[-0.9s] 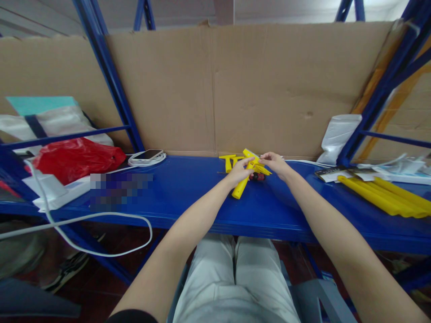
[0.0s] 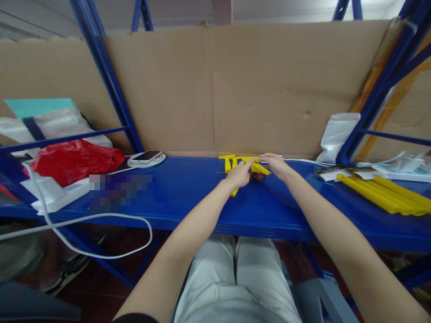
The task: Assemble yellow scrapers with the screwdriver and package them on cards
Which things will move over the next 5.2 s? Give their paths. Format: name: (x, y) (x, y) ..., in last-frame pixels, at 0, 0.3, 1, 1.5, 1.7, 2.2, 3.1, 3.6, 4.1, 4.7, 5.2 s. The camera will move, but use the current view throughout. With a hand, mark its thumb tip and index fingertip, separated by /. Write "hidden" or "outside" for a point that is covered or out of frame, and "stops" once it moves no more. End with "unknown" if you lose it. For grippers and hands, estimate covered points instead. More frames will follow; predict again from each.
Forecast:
red and black screwdriver: (256, 176) (256, 176) (256, 176) (256, 176) (256, 176) (256, 176) (256, 176) (256, 176) (256, 176) (254, 172) (271, 153)
left hand: (247, 175)/(255, 159) (245, 175)/(254, 158) (244, 173)/(255, 155) (244, 172)/(255, 154) (244, 172)/(255, 154) (243, 171)/(250, 152) (252, 174)/(253, 157) (254, 174)/(254, 157) (249, 169)/(246, 154) (245, 167)/(238, 154) (247, 167)/(237, 156)
right hand: (257, 158)/(261, 160) (256, 157)/(261, 160) (285, 165)/(285, 167) (286, 169)/(285, 171) (286, 169)/(284, 171) (285, 167)/(283, 168) (260, 158)/(259, 159) (257, 157)/(257, 158) (255, 162)/(256, 164) (252, 171)/(256, 172) (276, 135)/(282, 143)

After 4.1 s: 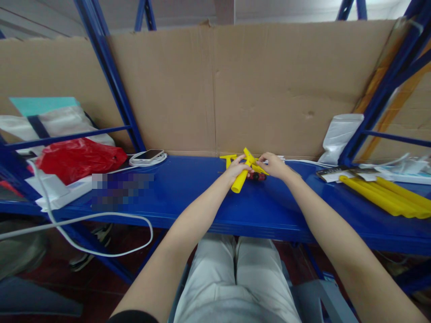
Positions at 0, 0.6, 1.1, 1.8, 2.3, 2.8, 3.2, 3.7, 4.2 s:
red and black screwdriver: (255, 176) (255, 172) (273, 153) (277, 146) (278, 145) (285, 145) (283, 145) (277, 145) (275, 141)
left hand: (251, 169)/(247, 154) (247, 167)/(239, 154) (248, 167)/(238, 156) (248, 169)/(241, 156) (249, 168)/(242, 156) (249, 168)/(245, 154) (251, 168)/(246, 154) (248, 169)/(242, 155) (245, 168)/(238, 155)
right hand: (257, 162)/(258, 164) (253, 171)/(257, 172) (279, 135)/(284, 143) (298, 129)/(297, 139) (299, 128)/(299, 138) (308, 128)/(305, 140) (304, 129)/(303, 138) (296, 128)/(298, 133) (294, 127)/(294, 137)

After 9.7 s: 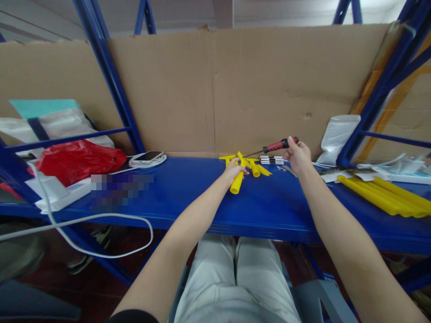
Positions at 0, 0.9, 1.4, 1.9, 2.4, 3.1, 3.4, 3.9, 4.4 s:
red and black screwdriver: (275, 146) (275, 154) (268, 160) (258, 171) (255, 177) stops
left hand: (247, 171)/(240, 157) (246, 170)/(241, 155) (246, 170)/(240, 155) (248, 169)/(240, 154) (246, 170)/(240, 154) (245, 170)/(249, 160) stops
right hand: (286, 133)/(293, 143) (283, 138)/(294, 146) (275, 149)/(282, 151) (266, 165)/(272, 169) (258, 172)/(264, 177) (258, 174)/(265, 178) (261, 173)/(266, 179) (268, 172)/(269, 175) (276, 157)/(280, 155)

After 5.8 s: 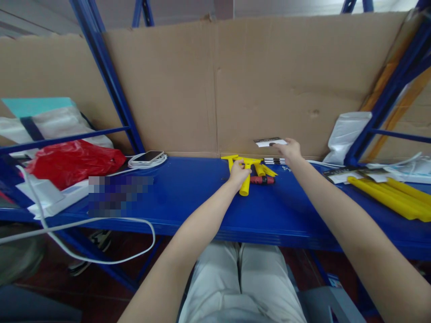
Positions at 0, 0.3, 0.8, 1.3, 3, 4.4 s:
yellow plastic scraper: (246, 179) (243, 177) (217, 161) (221, 160) (265, 179) (266, 184)
black and white packaging card: (271, 142) (269, 149) (265, 153) (254, 157) (257, 149) (247, 159)
left hand: (251, 171)/(246, 159) (247, 168)/(243, 157) (225, 157)/(220, 150) (232, 157)/(225, 149) (247, 150)/(239, 149) (244, 158)/(233, 147)
right hand: (271, 145)/(280, 139) (267, 157)/(271, 152) (266, 162)/(264, 157) (258, 161)/(257, 160) (260, 153)/(262, 154) (248, 168)/(252, 158)

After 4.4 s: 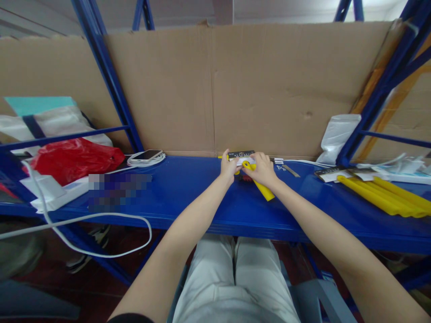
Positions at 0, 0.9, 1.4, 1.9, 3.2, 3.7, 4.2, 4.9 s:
yellow plastic scraper: (259, 182) (259, 184) (265, 183) (341, 176) hidden (369, 190) stops
black and white packaging card: (242, 158) (241, 158) (245, 157) (314, 146) hidden (349, 171) stops
yellow T-shaped scraper handle: (227, 161) (227, 161) (227, 161) (227, 161) (227, 161) (227, 161) (227, 161) (246, 156)
left hand: (239, 158)/(229, 147) (239, 162)/(226, 149) (240, 159)/(229, 150) (240, 160)/(232, 153) (236, 162)/(233, 154) (235, 170)/(230, 164) (234, 171)/(234, 168) (238, 158)/(243, 156)
right hand: (243, 167)/(247, 158) (246, 170)/(241, 165) (251, 169)/(243, 166) (318, 158)/(311, 156) unknown

